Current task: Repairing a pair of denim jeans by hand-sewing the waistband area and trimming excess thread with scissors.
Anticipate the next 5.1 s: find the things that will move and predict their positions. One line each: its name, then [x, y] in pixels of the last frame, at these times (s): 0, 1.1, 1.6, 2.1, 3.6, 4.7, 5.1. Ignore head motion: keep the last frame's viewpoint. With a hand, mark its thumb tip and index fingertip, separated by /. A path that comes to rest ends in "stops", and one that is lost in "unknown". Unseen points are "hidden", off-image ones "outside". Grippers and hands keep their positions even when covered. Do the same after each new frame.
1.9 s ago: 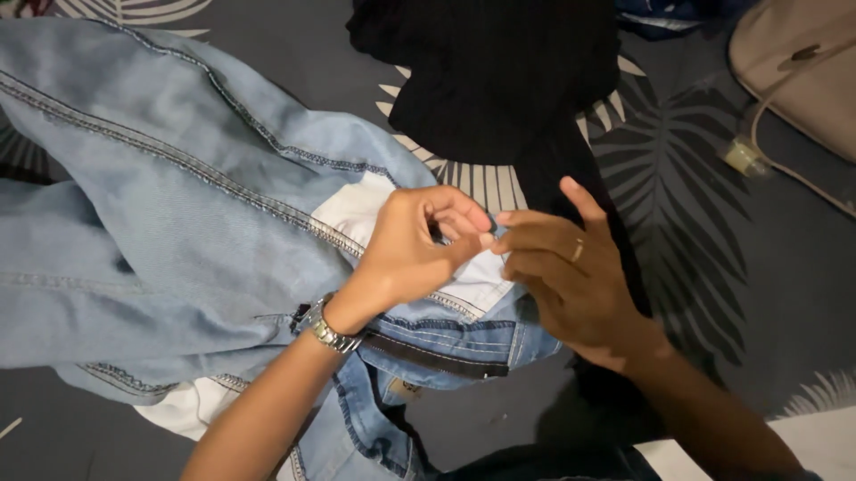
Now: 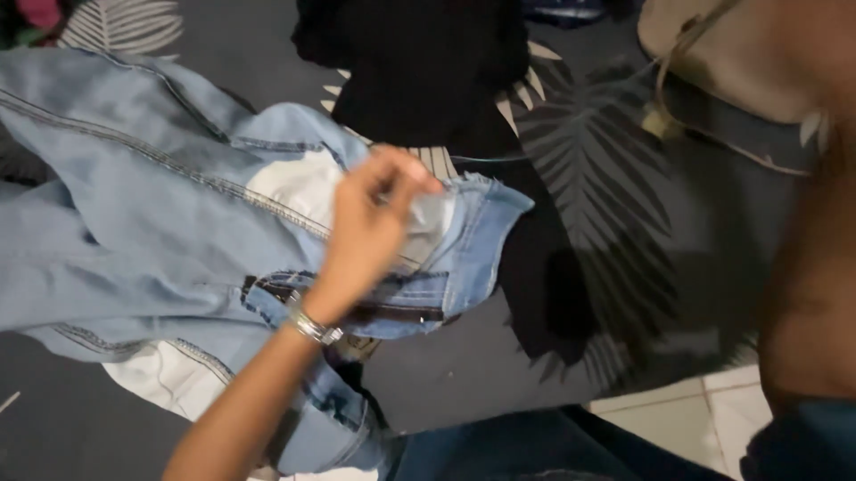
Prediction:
light blue denim jeans: [241, 240] [203, 264] [164, 250] [162, 249] [168, 254] [161, 257] [146, 241]
left hand: [416, 173]/[422, 181] [342, 176]/[326, 187] [322, 162]/[317, 192] [366, 233]/[380, 178] [385, 240]/[390, 263] [364, 241]/[380, 214] [309, 196]/[284, 209]
right hand: [672, 74]/[683, 25] [435, 180]/[440, 156] [422, 247]/[399, 219] [443, 221]/[414, 222] [453, 270]/[436, 254] [438, 264]/[418, 246] [433, 259]/[424, 253]

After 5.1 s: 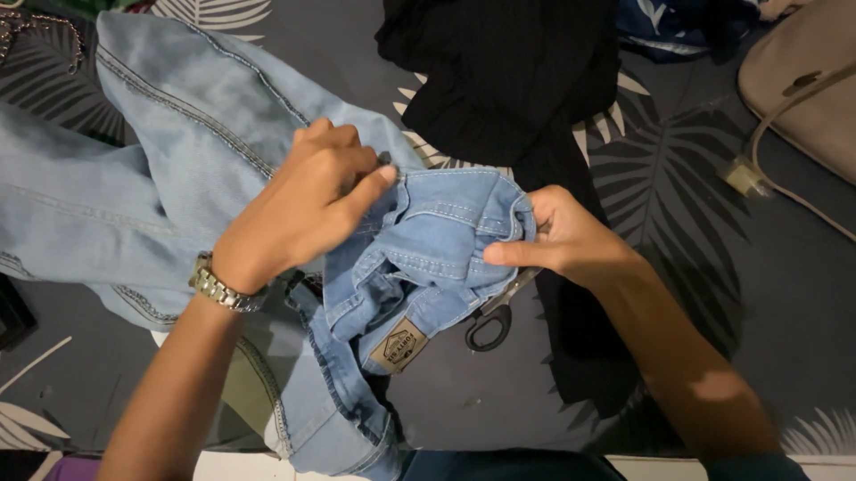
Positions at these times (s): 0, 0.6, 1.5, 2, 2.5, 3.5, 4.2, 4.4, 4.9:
light blue denim jeans: [241, 200] [262, 215] [268, 207] [277, 208] [278, 207] [279, 204] stops
left hand: [390, 179]/[361, 189] [460, 233]/[445, 215] [488, 189]/[458, 214] [480, 170]/[471, 188] [479, 176]/[460, 193] [464, 212]/[456, 200] [465, 204]/[455, 183] [471, 246]/[464, 196] [465, 244]/[462, 215]
right hand: [493, 259]/[484, 252] [495, 224]/[484, 223] [498, 229]/[474, 214] [478, 266]/[474, 244] [485, 256]/[474, 239] [503, 244]/[493, 244] [504, 244]/[492, 239] [504, 242]/[493, 238] [503, 255]/[496, 253]

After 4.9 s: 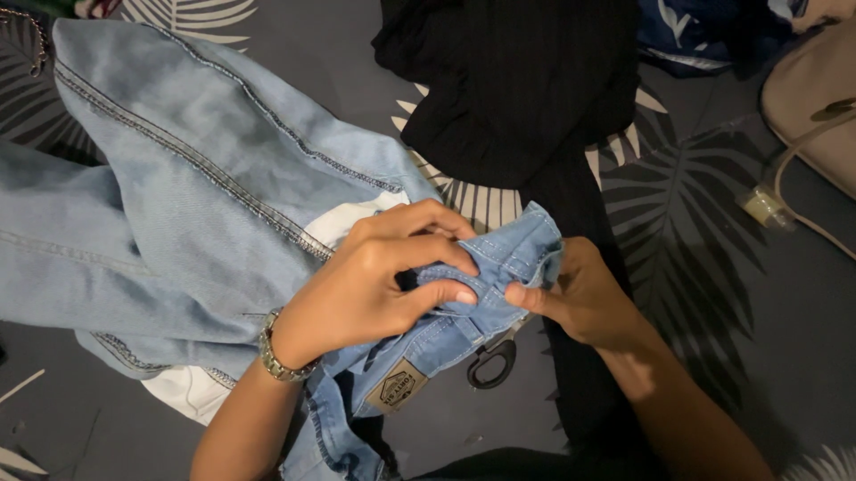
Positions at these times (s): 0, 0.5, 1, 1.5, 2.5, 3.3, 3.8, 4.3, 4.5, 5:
left hand: [473, 306]/[468, 270] [470, 301]/[472, 268] [473, 313]/[481, 272] [508, 299]/[523, 283] [509, 300]/[499, 285] [486, 284]/[486, 257] [468, 280]/[471, 251] [514, 299]/[496, 265] [508, 290]/[502, 269] [489, 280]/[486, 263]
right hand: [509, 293]/[501, 288] [531, 274]/[515, 288] [547, 265]/[536, 291] [529, 303]/[515, 297] [523, 310]/[500, 263] [518, 309]/[501, 278] [526, 294]/[506, 278] [527, 289]/[503, 269] [523, 296]/[506, 279] [524, 296]/[507, 272]

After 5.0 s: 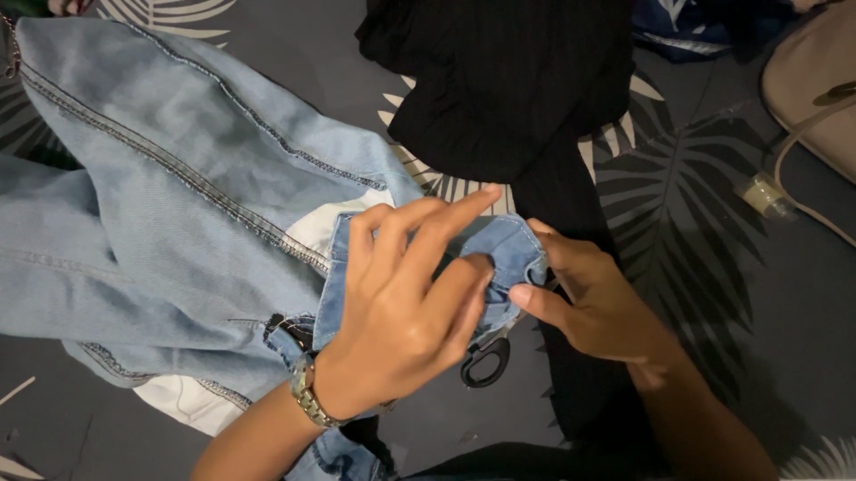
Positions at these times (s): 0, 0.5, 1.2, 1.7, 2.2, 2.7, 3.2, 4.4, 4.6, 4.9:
light blue denim jeans: [238, 254] [239, 252] [228, 274] [235, 283] [238, 270] [250, 259] [252, 264] [257, 272] stops
black-handled scissors: [492, 347] [492, 347] [492, 347] [492, 347] [492, 347] [525, 323] [566, 352] [543, 358] stops
left hand: [478, 282]/[474, 265] [480, 301]/[501, 273] [492, 276]/[484, 264] [489, 283]/[487, 271] [491, 278]/[483, 266] [487, 280]/[481, 266] stops
right hand: [517, 294]/[499, 269] [521, 280]/[499, 256] [524, 293]/[517, 258] [504, 404]/[505, 387] [506, 286]/[514, 278] [500, 382]/[494, 354] [582, 389]/[606, 360] [570, 405]/[558, 423] [577, 402]/[558, 423] [574, 400]/[552, 422]

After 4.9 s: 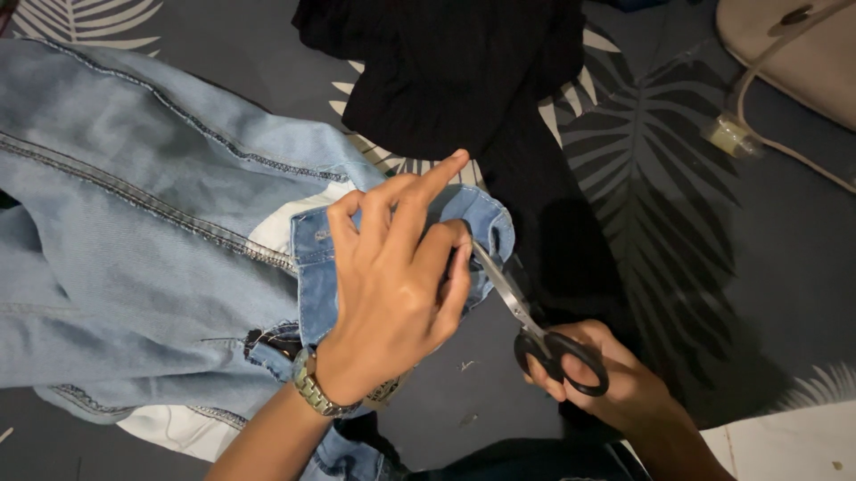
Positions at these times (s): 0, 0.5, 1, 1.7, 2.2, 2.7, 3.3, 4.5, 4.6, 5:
light blue denim jeans: [214, 273] [212, 274] [211, 274] [184, 274] [188, 259] [184, 267] [188, 265] [203, 264] stops
black-handled scissors: [527, 321] [528, 314] [524, 320] [616, 250] [600, 237] stops
left hand: [462, 251]/[453, 238] [463, 248]/[454, 237] [461, 252]/[452, 238] [287, 169]/[305, 177] [434, 289]/[380, 172] [420, 281]/[401, 248] [423, 253]/[400, 234] [433, 267]/[415, 249] [432, 265]/[412, 249] [432, 254]/[411, 240]
right hand: [565, 357]/[547, 382] [567, 334]/[547, 372] [561, 338]/[548, 375] [634, 281]/[651, 261] [500, 277]/[503, 197] [463, 289]/[458, 242] [458, 279]/[456, 224] [449, 277]/[470, 229] stops

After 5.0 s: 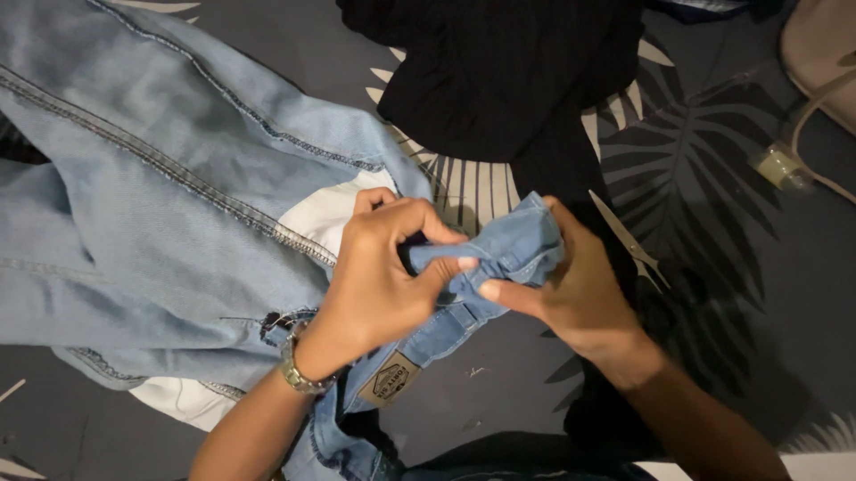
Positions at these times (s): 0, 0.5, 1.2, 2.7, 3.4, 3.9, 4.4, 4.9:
left hand: [469, 266]/[450, 249] [442, 228]/[438, 248] [486, 276]/[466, 238] [472, 273]/[472, 269] [476, 280]/[466, 273] [473, 282]/[466, 275] [473, 283]/[466, 273] [509, 324]/[465, 290]
right hand: [487, 291]/[506, 235] [518, 285]/[509, 235] [508, 282]/[509, 251] [521, 286]/[506, 259] [519, 300]/[508, 254] [516, 301]/[506, 257] [515, 302]/[506, 259] [514, 297]/[506, 277]

